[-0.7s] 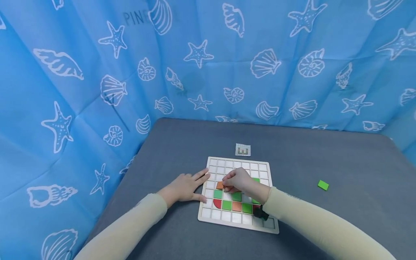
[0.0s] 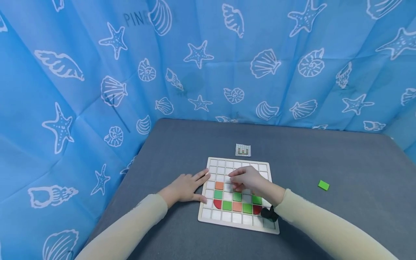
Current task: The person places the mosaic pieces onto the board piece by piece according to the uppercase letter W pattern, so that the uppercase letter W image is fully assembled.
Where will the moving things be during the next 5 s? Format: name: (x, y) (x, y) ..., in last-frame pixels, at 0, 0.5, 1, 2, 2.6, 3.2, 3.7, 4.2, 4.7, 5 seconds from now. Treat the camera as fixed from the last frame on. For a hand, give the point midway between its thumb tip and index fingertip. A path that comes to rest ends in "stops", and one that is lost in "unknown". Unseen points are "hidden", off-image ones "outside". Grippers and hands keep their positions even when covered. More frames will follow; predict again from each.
green square mosaic tile: (324, 185) (324, 185) (324, 185) (324, 185) (324, 185) (324, 185) (325, 185) (328, 181) (319, 179) (311, 174)
right hand: (234, 178) (255, 172) (276, 169) (320, 170) unknown

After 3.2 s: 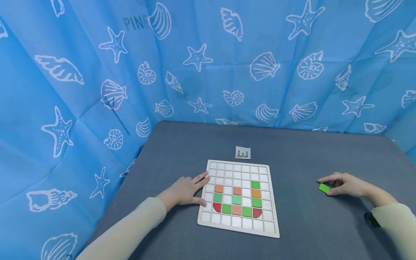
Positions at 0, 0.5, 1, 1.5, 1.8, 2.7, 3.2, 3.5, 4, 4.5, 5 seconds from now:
green square mosaic tile: (324, 188) (325, 188) (328, 185) (319, 182) (310, 177) (292, 172) (282, 177) (273, 177) (260, 179) (249, 182) (236, 180)
right hand: (325, 188) (329, 189) (329, 188) (322, 179) (315, 176) (296, 171) (286, 176) (278, 177) (265, 180) (255, 182) (242, 179)

